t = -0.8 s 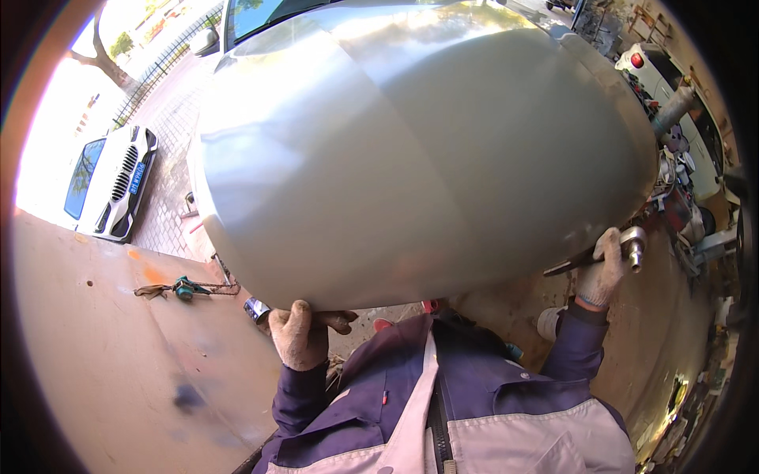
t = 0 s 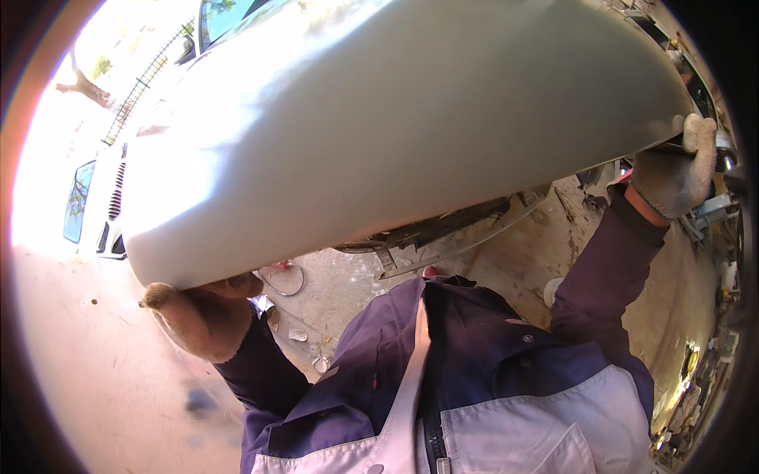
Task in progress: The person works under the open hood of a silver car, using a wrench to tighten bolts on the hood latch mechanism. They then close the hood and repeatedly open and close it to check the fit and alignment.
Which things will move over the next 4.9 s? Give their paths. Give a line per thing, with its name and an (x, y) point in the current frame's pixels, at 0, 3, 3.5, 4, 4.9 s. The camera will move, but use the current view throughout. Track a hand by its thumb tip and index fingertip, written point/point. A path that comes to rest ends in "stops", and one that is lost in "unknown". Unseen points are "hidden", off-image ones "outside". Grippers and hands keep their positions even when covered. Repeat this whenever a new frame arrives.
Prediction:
silver car hood: (397, 124) outside outside outside hidden
chrome ratchet wrench with socket: (685, 148) hidden hidden (681, 144) (470, 44)

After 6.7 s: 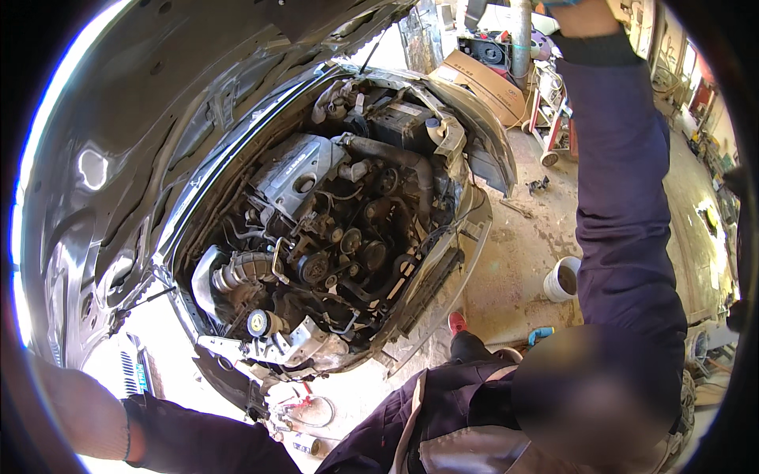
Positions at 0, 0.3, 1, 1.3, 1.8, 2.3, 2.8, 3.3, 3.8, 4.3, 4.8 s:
silver car hood: (160, 113) (171, 113) (279, 195) (310, 203) (328, 209) (335, 214) (339, 218) (335, 218) (342, 220) (304, 206) (304, 206)
chrome ratchet wrench with socket: hidden (457, 46) (526, 139) (518, 196) (502, 253) (479, 279) (459, 285) (463, 230) (464, 224) (483, 223) (413, 246)
right hand: outside outside (482, 131)/(467, 106) (472, 182)/(474, 159) (472, 242)/(476, 217) (463, 272)/(466, 250) (449, 285)/(458, 265) (450, 213)/(448, 229) (449, 210)/(450, 230) (472, 206)/(475, 223) (393, 235)/(403, 252)

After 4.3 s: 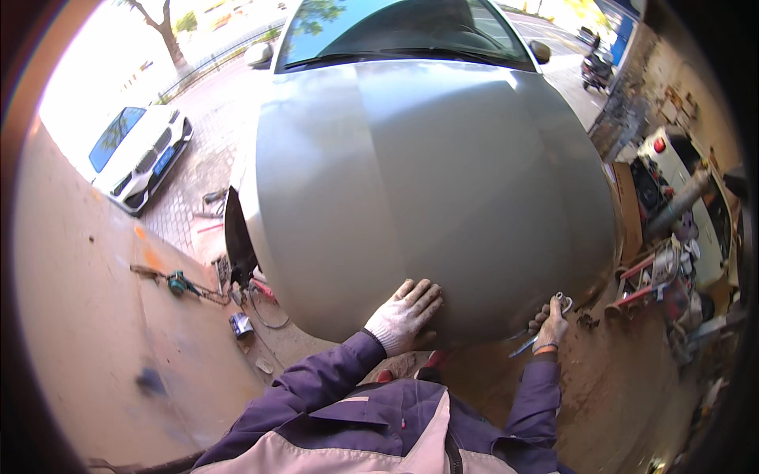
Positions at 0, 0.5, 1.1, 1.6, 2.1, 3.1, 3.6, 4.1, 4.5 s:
chrome ratchet wrench with socket: (551, 315) (505, 285) (374, 239) (314, 217) (311, 202) (296, 172) (304, 174) (315, 176) (317, 180)
left hand: (431, 332)/(436, 296) (328, 269)/(304, 245) (333, 278)/(308, 253) (275, 298)/(269, 270) (238, 272)/(233, 257) (206, 235)/(209, 225) unknown
right hand: (556, 296)/(546, 310) (500, 263)/(493, 281) (362, 219)/(359, 238) (307, 204)/(307, 219) (305, 188)/(306, 204) (295, 159)/(293, 172) (305, 157)/(302, 169) (313, 159)/(314, 174) (318, 163)/(315, 177)

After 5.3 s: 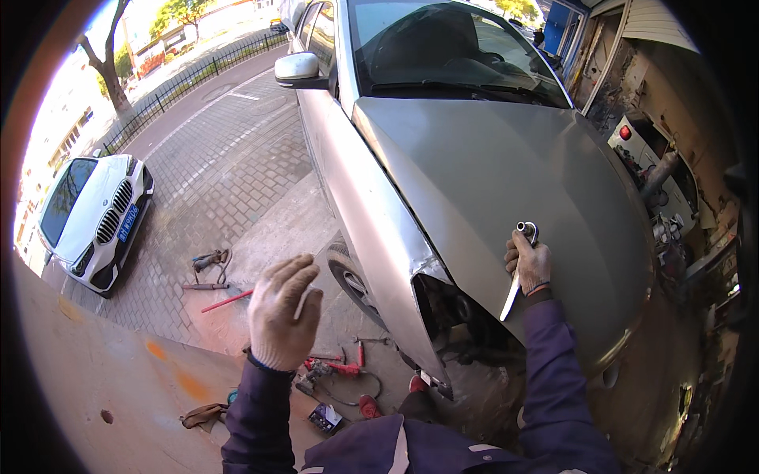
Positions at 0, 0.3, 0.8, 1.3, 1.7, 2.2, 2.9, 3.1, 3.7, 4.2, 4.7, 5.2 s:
chrome ratchet wrench with socket: (522, 249) (522, 250) (522, 255) (526, 256) (527, 253) (529, 252) (535, 250) (535, 252) (527, 259) (524, 266) (535, 274) (539, 291)
left hand: (314, 295)/(314, 270) (406, 317)/(407, 284) (414, 303)/(415, 264) (414, 305)/(419, 265) (411, 305)/(419, 265) (409, 302)/(417, 260) (419, 300)/(414, 258) (418, 300)/(414, 258) (410, 309)/(411, 267) (416, 314)/(409, 274) (362, 237)/(369, 207) (377, 105)/(385, 102)
right hand: (516, 229)/(514, 242) (515, 234)/(512, 244) (513, 240)/(508, 252) (518, 241)/(513, 250) (519, 239)/(514, 250) (520, 236)/(516, 247) (527, 232)/(520, 245) (527, 233)/(520, 247) (521, 242)/(513, 254) (515, 251)/(511, 259) (535, 258)/(526, 270) (546, 272)/(534, 280)

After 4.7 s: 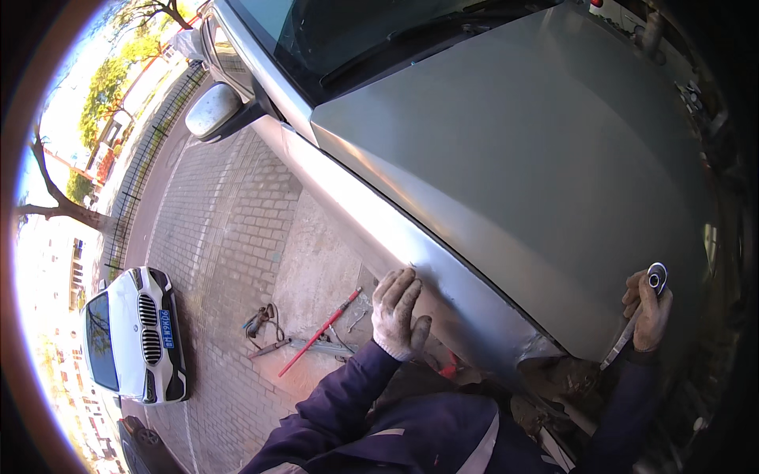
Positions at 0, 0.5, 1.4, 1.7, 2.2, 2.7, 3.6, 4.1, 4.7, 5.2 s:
silver car hood: (540, 160) (540, 160) (537, 179) (536, 176) (525, 175) (525, 169) (544, 179) (547, 177) (550, 165) (549, 144)
chrome ratchet wrench with socket: (646, 295) (652, 316) (654, 325) (654, 326) (653, 325) (653, 324) (654, 311) (653, 309) (654, 313) (653, 317)
left hand: (426, 317)/(418, 281) (344, 110)/(353, 96) (358, 113)/(364, 95) (355, 114)/(362, 97) (348, 111)/(360, 96) (345, 106)/(357, 93) (346, 98)/(357, 86) (347, 98)/(357, 85) (361, 111)/(361, 93) (379, 82)/(372, 79)
right hand: (646, 275)/(633, 284) (658, 291)/(643, 295) (661, 302)/(648, 301) (662, 301)/(648, 302) (661, 300)/(649, 299) (663, 299)/(649, 295) (662, 285)/(649, 283) (664, 283)/(650, 282) (665, 285)/(649, 287) (665, 291)/(648, 295)

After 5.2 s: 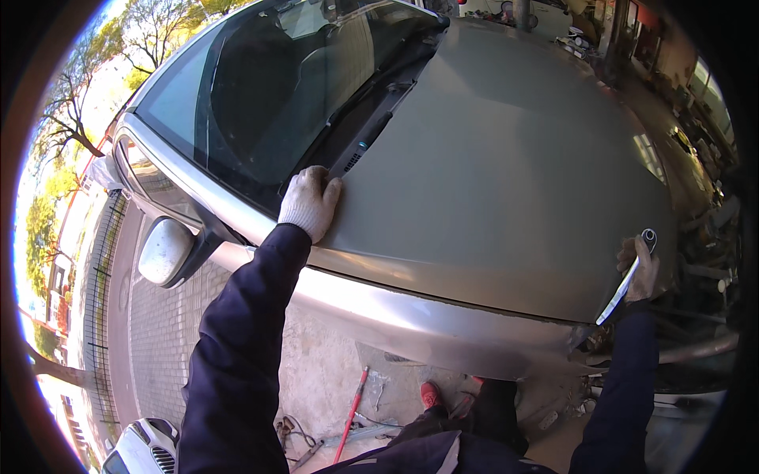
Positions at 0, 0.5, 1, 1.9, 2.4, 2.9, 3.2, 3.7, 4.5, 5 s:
silver car hood: (498, 172) (489, 193) (501, 187) (469, 149) stops
chrome ratchet wrench with socket: (639, 257) (647, 261) (643, 256) (605, 241) (342, 181) (329, 189) (319, 191) (317, 202) (314, 200) (361, 209)
left hand: (334, 178)/(322, 175) (339, 186)/(327, 193) (335, 181)/(327, 190) (385, 250)/(368, 209) (380, 269)/(382, 238) (370, 296)/(384, 265) (368, 292)/(384, 278) (363, 310)/(378, 300) (380, 327)/(392, 315) (367, 280)/(377, 257)
right hand: (639, 234)/(627, 244) (646, 240)/(634, 248) (641, 235)/(631, 243) (610, 213)/(594, 228) (331, 176)/(336, 201) (306, 187)/(334, 219) (308, 204)/(319, 221) (315, 221)/(322, 236) (295, 225)/(312, 216) (341, 222)/(339, 218)

